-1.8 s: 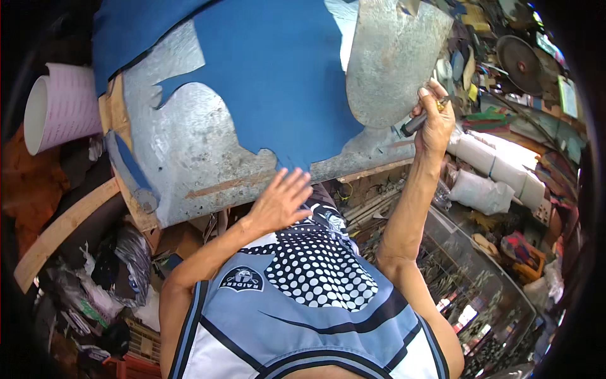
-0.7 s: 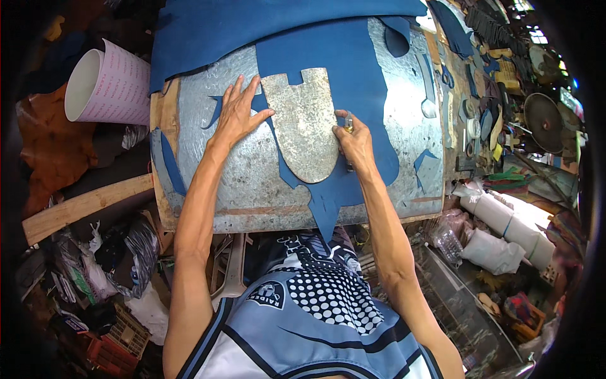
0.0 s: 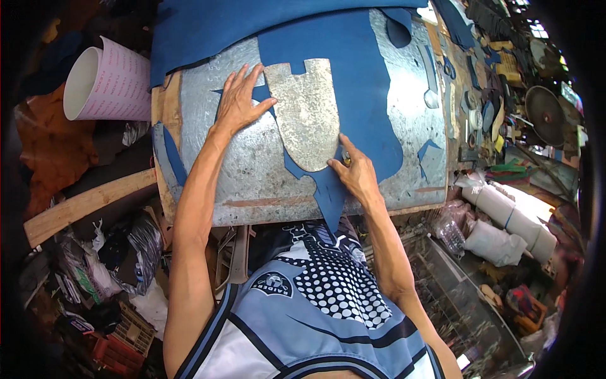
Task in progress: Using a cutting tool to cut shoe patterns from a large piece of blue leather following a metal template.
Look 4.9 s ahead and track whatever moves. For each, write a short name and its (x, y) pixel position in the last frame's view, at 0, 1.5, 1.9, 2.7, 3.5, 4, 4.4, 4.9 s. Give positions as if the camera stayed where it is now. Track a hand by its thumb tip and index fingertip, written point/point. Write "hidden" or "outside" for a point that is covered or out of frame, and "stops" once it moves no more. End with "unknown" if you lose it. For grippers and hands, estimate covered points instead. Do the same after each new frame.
notched shoe template with metal and tan faces: (306, 113) (307, 113) (308, 115) (300, 116) (307, 114) (334, 50) (316, 96) (333, 121)
dark-handled cutting knife: (347, 163) (345, 165) (345, 168) (338, 172) (352, 159) (423, 90) (370, 145) (406, 149)
right hand: (332, 160)/(343, 135) (330, 165)/(343, 145) (332, 168)/(345, 144) (328, 171)/(338, 145) (338, 141)/(342, 134) (412, 45)/(402, 52) (353, 126)/(354, 110) (389, 129)/(387, 122)

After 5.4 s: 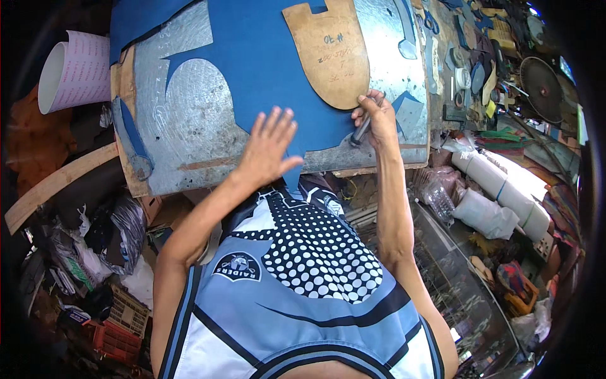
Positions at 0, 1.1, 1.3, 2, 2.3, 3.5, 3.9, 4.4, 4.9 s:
notched shoe template with metal and tan faces: (331, 52) (357, 55) (292, 65) (273, 82) (270, 82) (275, 77) (330, 48) (334, 51) (266, 71)
dark-handled cutting knife: (365, 122) (376, 135) (337, 137) (330, 128) (321, 126) (335, 116) (382, 108) (377, 115) hidden
left hand: (299, 158)/(292, 123) (324, 178)/(321, 145) (294, 181)/(295, 162) (240, 89)/(219, 60) (233, 90)/(216, 61) (239, 85)/(221, 50) (275, 104)/(255, 68) (291, 166)/(281, 126) (228, 97)/(218, 79)
right hand: (361, 96)/(361, 94) (377, 109)/(382, 100) (328, 114)/(331, 104) (316, 123)/(322, 97) (313, 124)/(317, 98) (320, 114)/(321, 94) (374, 83)/(371, 78) (373, 90)/(372, 84) (293, 131)/(290, 120)

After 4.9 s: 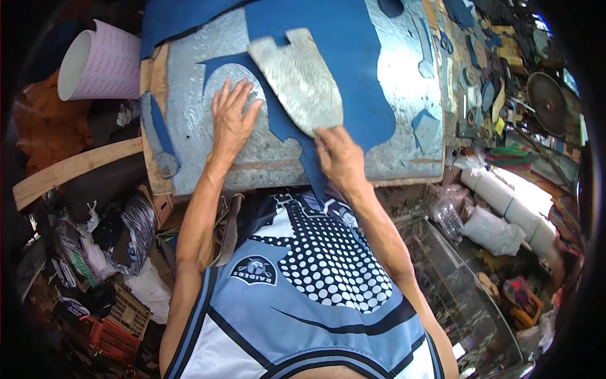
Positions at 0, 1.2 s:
right hand: (322, 141)/(320, 131) (339, 138)/(349, 116)

